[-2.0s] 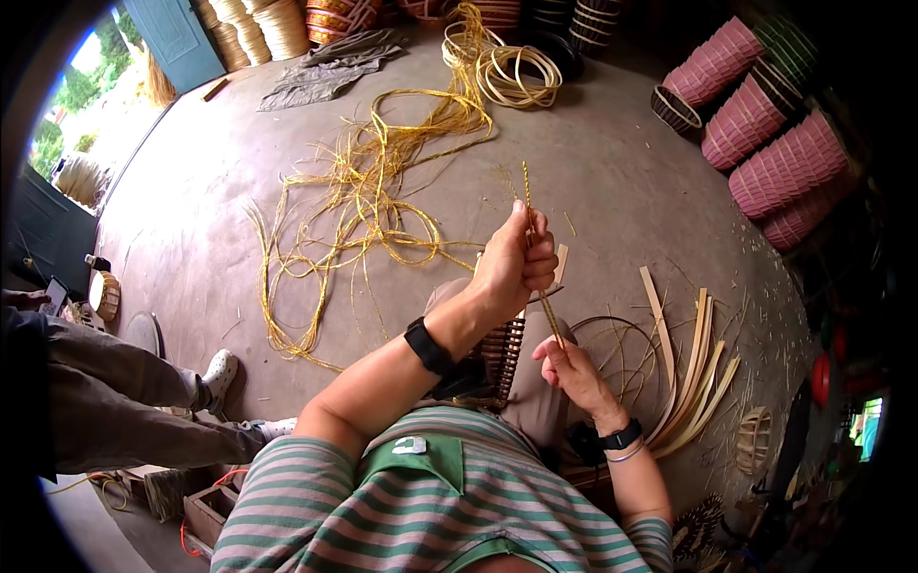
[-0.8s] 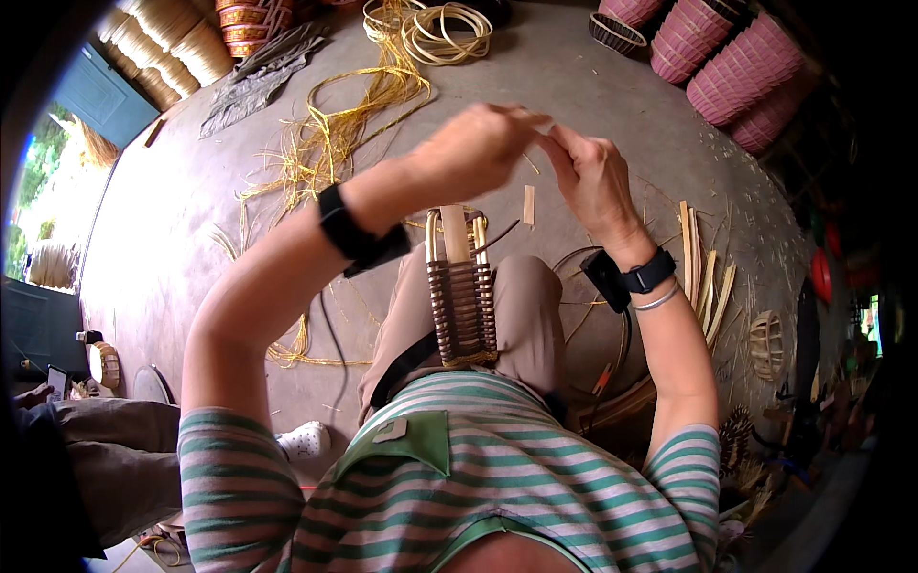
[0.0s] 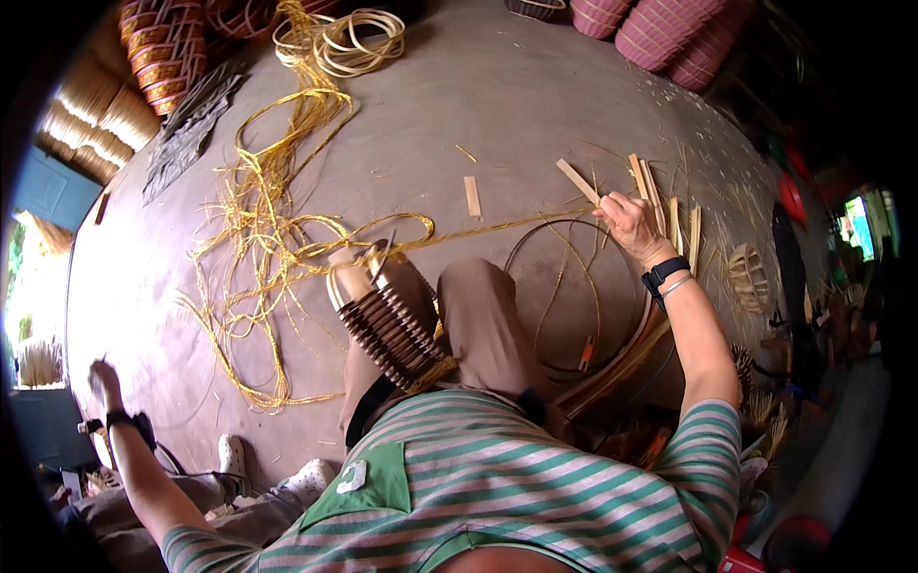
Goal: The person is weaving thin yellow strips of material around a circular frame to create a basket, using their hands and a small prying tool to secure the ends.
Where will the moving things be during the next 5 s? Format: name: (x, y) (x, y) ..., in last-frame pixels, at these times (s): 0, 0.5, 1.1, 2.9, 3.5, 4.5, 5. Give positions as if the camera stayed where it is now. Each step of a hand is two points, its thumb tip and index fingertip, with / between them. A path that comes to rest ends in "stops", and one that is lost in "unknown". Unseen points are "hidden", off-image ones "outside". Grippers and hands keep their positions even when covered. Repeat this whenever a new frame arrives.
round woven basket frame: (384, 318) (384, 318) (416, 307) (435, 309) (435, 309) (414, 297) (409, 300)
long thin golden-yellow strip: (488, 228) (490, 222) (549, 230) (516, 297) (497, 316) (474, 178) (477, 206)
left hand: (101, 367)/(101, 368) (159, 356)/(152, 350) (420, 331)/(424, 313) (452, 339)/(454, 332) (466, 329)/(465, 331) (389, 268)/(412, 278) (398, 285)/(416, 294)
right hand: (594, 209)/(612, 211) (606, 199)/(621, 200) (707, 209)/(693, 213) (622, 203)/(609, 234) (515, 299)/(499, 310) (471, 251)/(458, 259) (470, 291)/(456, 296)

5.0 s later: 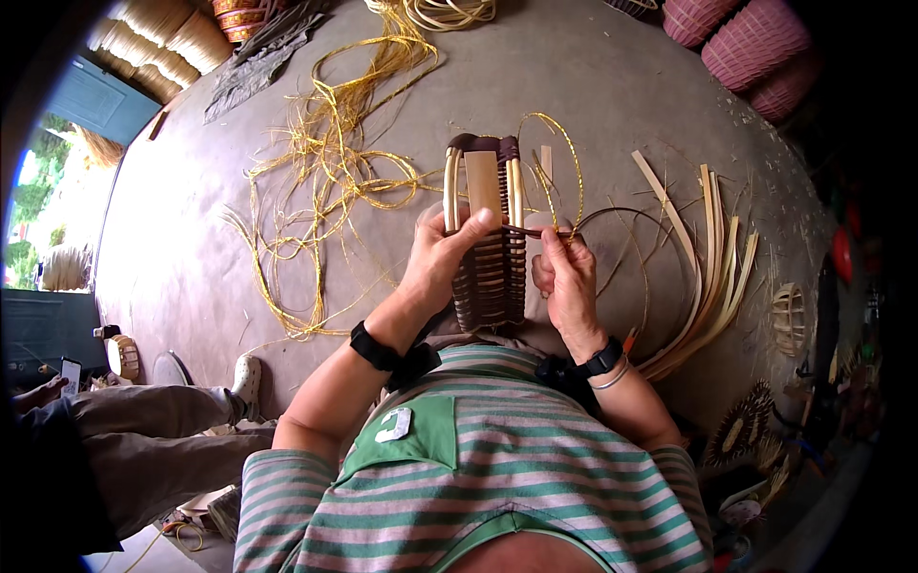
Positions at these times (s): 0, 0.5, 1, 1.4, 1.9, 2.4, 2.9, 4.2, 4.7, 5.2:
round woven basket frame: (485, 229) (488, 222) (500, 223) (522, 234) (522, 234) (522, 234) (522, 234) (514, 237) (514, 223) (508, 233)
long thin golden-yellow strip: (571, 150) (697, 234) (736, 135) (652, 33) (571, 82) (581, 151) (651, 90) (650, 222) (670, 240) (666, 245)
left hand: (479, 209)/(493, 224) (466, 221)/(470, 223) (493, 258)/(492, 256) (450, 100)/(475, 134) (296, 22)/(300, 23) (366, 12)/(363, 2) (519, 55)/(490, 93) (513, 238)/(517, 258) (525, 246)/(526, 236) (508, 256)/(493, 259)
right hand: (549, 231)/(534, 234) (836, 266)/(834, 265) (771, 197)/(764, 192) (704, 89)/(678, 88) (745, 220)/(739, 209) (779, 283)/(773, 284) (703, 244)/(694, 245) (555, 208)/(542, 205) (538, 245)/(524, 223) (548, 261)/(529, 237)

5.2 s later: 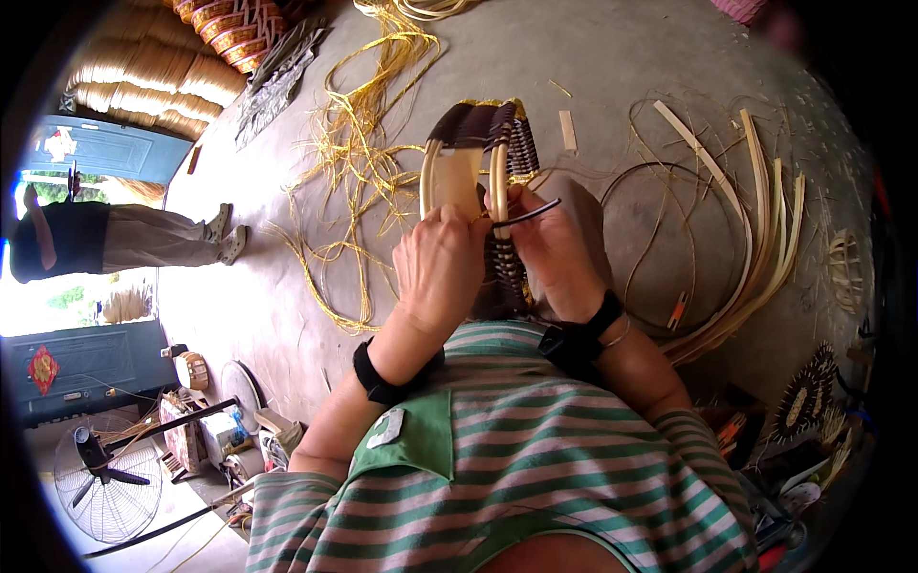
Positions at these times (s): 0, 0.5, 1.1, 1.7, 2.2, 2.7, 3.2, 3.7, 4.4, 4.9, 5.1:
round woven basket frame: (480, 201) (491, 207) (479, 199) (468, 188) (475, 195) (477, 193) (482, 186) (468, 186) (482, 182) (475, 184) (472, 185)
long thin golden-yellow strip: (653, 179) (583, 173) (566, 140) (524, 153) (516, 175) (523, 196) (646, 214) (512, 172) (675, 138) (548, 212) (550, 212)
left hand: (476, 223)/(460, 229) (484, 209)/(476, 217) (488, 214)/(505, 222) (491, 209)/(506, 200) (489, 198)/(508, 201) (521, 227)/(523, 226) (515, 221)/(515, 216) (500, 226)/(511, 226) (492, 217)/(496, 219) (517, 239)/(521, 225) (516, 242)/(521, 226)
right hand: (510, 220)/(492, 199) (597, 150)/(577, 169) (506, 200)/(514, 198) (509, 212)/(521, 204) (531, 190)/(539, 202) (521, 180)/(526, 208) unknown

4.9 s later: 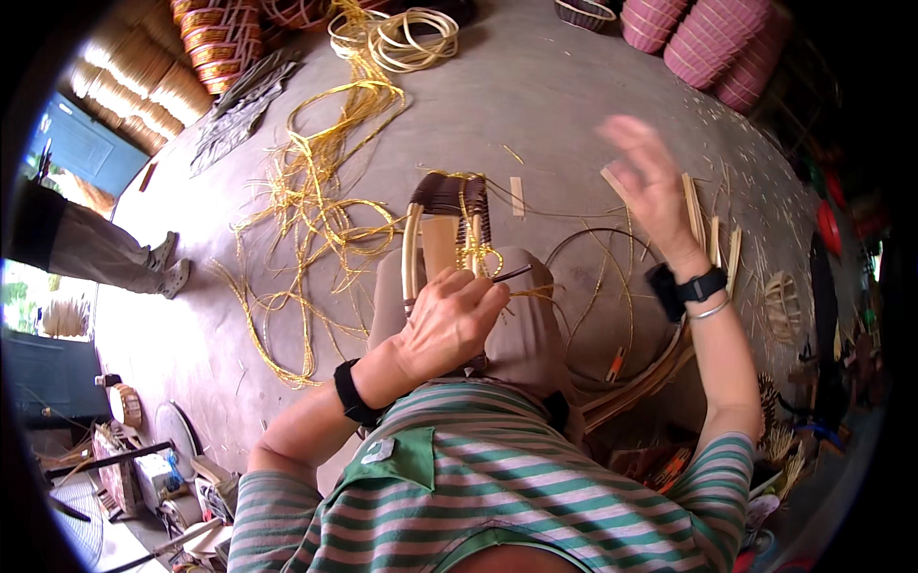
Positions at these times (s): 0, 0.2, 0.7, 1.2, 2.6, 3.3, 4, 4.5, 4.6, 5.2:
round woven basket frame: (448, 258) (443, 258) (436, 254) (452, 270) stops
long thin golden-yellow strip: (524, 291) (523, 290) (591, 159) (542, 250) (563, 224) (571, 222) (565, 218) (559, 235) (559, 235) (600, 282)
left hand: (489, 314)/(496, 302) (489, 317)/(496, 303) (479, 269)/(479, 268) (487, 279)/(469, 254) (459, 296)/(477, 292) (459, 305)/(477, 285) (450, 287)/(469, 281) (453, 297)/(469, 295) (452, 294)/(468, 293) (451, 277)/(455, 281)
right hand: (618, 160)/(608, 132) (489, 235)/(463, 224) (704, 145)/(709, 137) (567, 230)/(544, 235) (505, 217)/(502, 230) (460, 228)/(453, 242) (519, 245)/(505, 244) (506, 313)/(503, 301) (507, 311)/(503, 299) (516, 311)/(505, 302)

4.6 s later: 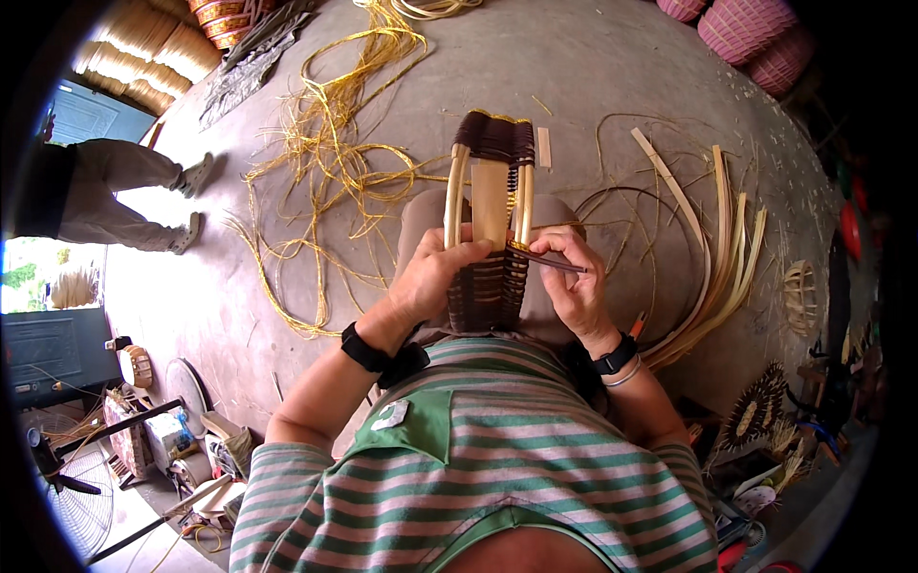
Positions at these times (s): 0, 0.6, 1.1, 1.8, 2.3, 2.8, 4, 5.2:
round woven basket frame: (491, 222) (492, 219) (479, 224) (466, 212) (473, 215) (467, 219) (472, 219) (476, 220)
long thin golden-yellow strip: (602, 186) (640, 240) stops
scissors: hidden hidden (670, 450) (640, 448) (662, 350) (521, 238) (520, 230) (656, 439)
left hand: (487, 241)/(503, 241) (485, 223)/(488, 227) (424, 181)/(452, 177) (416, 182)/(440, 176) (453, 193)/(465, 193) (462, 192)/(478, 204) (472, 197)/(489, 205) (435, 189)/(457, 185)
right hand: (546, 263)/(541, 250) (557, 264)/(545, 253) (677, 357)/(675, 350) (628, 456)/(641, 456) (645, 342)/(653, 344) (504, 271)/(549, 238) (515, 266)/(553, 239) (657, 433)/(662, 436)

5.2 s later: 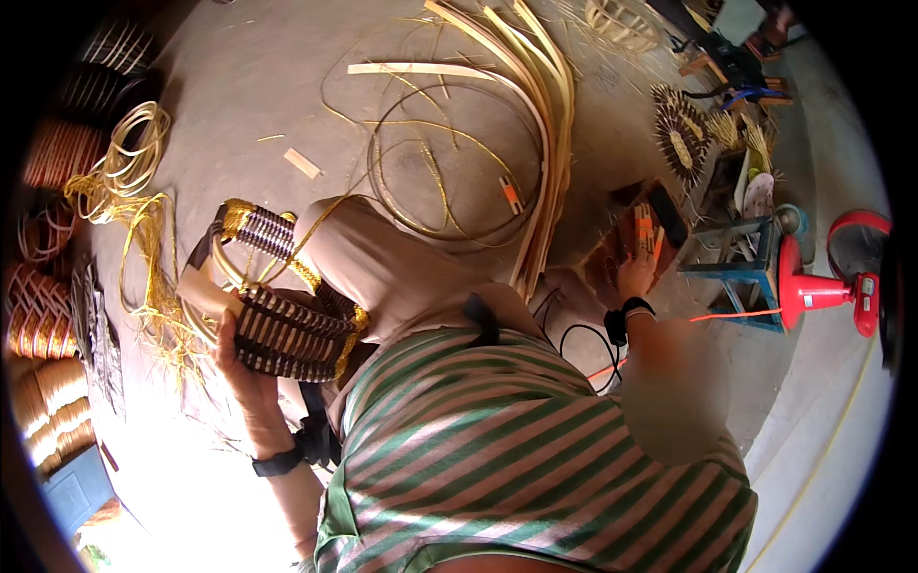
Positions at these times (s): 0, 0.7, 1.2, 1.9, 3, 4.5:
round woven basket frame: (273, 298) (248, 311) (257, 302) (246, 312) (243, 327) (252, 310)
long thin golden-yellow strip: (366, 165) (312, 172) (316, 158) (303, 173) (321, 252) (258, 220)
left hand: (223, 318)/(238, 293) (244, 317)/(263, 307) (246, 324)/(265, 310) (246, 331)/(260, 310) (249, 334)/(254, 324) (244, 302)/(252, 294)
right hand: (622, 250)/(629, 248) (275, 293)/(256, 290) (258, 272)/(258, 291) (235, 289)/(233, 309) (268, 285)/(274, 291) (239, 281)/(260, 280)

